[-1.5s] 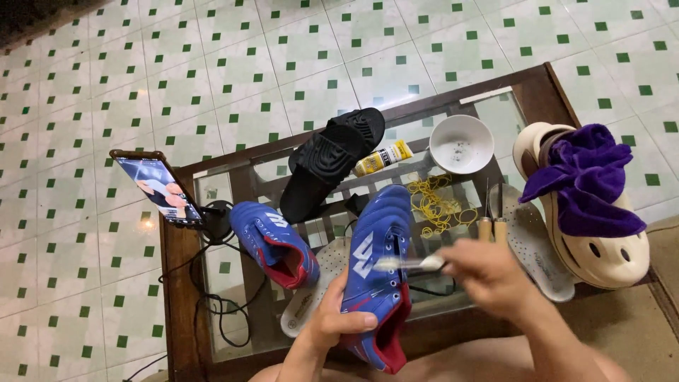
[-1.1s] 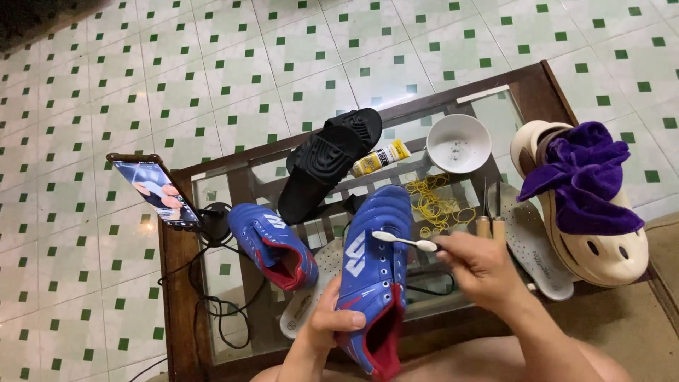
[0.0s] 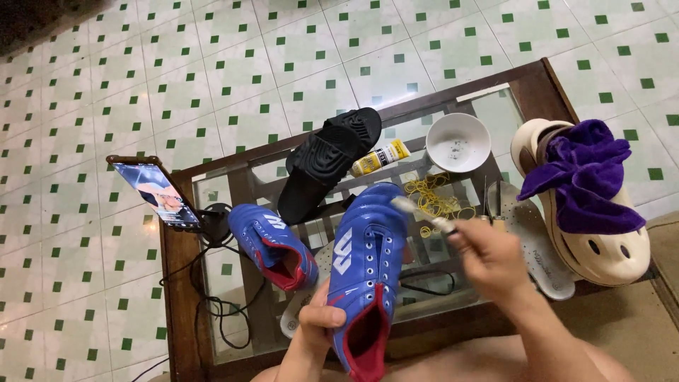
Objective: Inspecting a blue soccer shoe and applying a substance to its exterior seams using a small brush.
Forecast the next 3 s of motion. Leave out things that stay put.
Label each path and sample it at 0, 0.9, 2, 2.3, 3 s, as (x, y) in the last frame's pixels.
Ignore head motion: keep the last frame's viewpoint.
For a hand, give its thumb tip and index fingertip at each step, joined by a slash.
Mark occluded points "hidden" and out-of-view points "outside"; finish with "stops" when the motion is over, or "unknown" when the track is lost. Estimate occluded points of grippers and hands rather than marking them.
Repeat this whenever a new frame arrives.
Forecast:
blue soccer shoe with red lining: (367, 276) (354, 274) (354, 273) (357, 274) (376, 279)
white toothbrush: (438, 222) (423, 258) (422, 254) (419, 260) (421, 240)
left hand: (343, 314)/(374, 264) (322, 305)/(374, 272) (314, 284)/(380, 290) (318, 280)/(385, 294) (365, 309)/(379, 283)
right hand: (456, 238)/(445, 230) (443, 266)/(437, 275) (442, 255)/(423, 256) (450, 265)/(423, 257) (436, 249)/(426, 242)

